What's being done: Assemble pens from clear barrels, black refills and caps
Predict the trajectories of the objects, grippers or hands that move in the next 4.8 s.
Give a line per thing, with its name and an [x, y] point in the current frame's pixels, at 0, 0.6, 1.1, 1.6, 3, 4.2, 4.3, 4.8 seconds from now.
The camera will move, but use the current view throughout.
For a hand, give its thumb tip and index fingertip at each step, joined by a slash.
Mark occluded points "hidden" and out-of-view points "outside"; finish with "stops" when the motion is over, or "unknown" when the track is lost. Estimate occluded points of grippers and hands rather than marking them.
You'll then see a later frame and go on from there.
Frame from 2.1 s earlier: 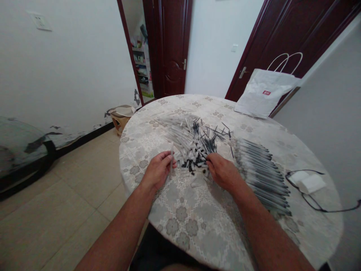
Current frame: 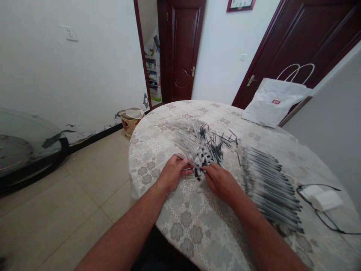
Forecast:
clear pen barrel: [186, 161] [189, 164] [181, 156] [178, 155] [182, 158] [185, 161] stops
left hand: [190, 160]/[186, 160] [191, 163]/[189, 162] [184, 156]/[183, 158] [181, 154]/[179, 156] [189, 159]/[185, 159] [193, 163]/[190, 163] stops
right hand: [207, 174]/[201, 171] [202, 175]/[200, 174] [218, 162]/[216, 160] [207, 176]/[205, 177] [203, 167]/[202, 165] [201, 170]/[201, 167] [202, 170]/[201, 168] [204, 168]/[202, 175]

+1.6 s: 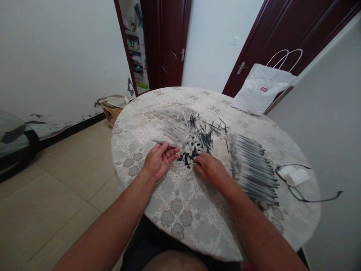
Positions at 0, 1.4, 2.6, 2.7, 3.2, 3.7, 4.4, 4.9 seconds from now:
clear pen barrel: [166, 145] [171, 148] [174, 150] [174, 150] [174, 151] stops
left hand: [169, 143]/[168, 146] [177, 148]/[174, 149] [182, 153]/[179, 152] [182, 153]/[179, 152] [183, 154]/[180, 154] stops
right hand: [196, 165]/[195, 165] [193, 156]/[191, 154] [191, 159]/[191, 156] [191, 158]/[191, 157] [193, 157]/[191, 164] [191, 160]/[190, 161] [191, 159]/[190, 163] [193, 156]/[191, 169]

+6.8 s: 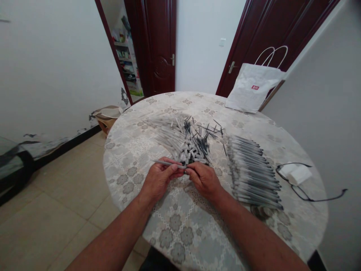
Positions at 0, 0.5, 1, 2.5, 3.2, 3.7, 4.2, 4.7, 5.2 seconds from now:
clear pen barrel: [169, 164] [169, 164] [170, 165] [171, 165] [170, 164] [170, 164] [171, 163] [183, 152] [183, 152]
left hand: [178, 166]/[176, 165] [176, 164]/[175, 165] [179, 166]/[177, 166] [180, 167]/[178, 166] [179, 166]/[177, 166] [180, 165]/[177, 166] [179, 165]/[177, 166] [166, 161]/[165, 162] [168, 173]/[168, 160]
right hand: [187, 171]/[186, 171] [186, 172]/[184, 171] [187, 170]/[186, 175] [190, 166]/[189, 179] [190, 166]/[188, 180] [188, 168]/[190, 179] [186, 171]/[185, 173] [197, 162]/[196, 161] [199, 162]/[197, 161]

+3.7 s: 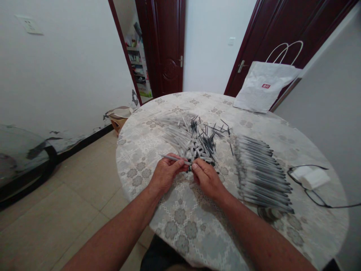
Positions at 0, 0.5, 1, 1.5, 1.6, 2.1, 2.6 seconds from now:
clear pen barrel: [176, 160] [177, 159] [189, 149] [189, 149] [189, 149] [189, 150] [187, 160]
left hand: [185, 161]/[183, 162] [184, 161]/[183, 162] [173, 157]/[172, 158] [174, 169]/[174, 156] [174, 169]/[176, 158] [169, 166]/[173, 159] [168, 158]/[170, 153]
right hand: [194, 165]/[195, 175] [192, 167]/[190, 169] [203, 159]/[201, 158] [204, 159]/[202, 158] [204, 159]/[202, 158] [203, 159]/[202, 159] [201, 163]/[200, 161]

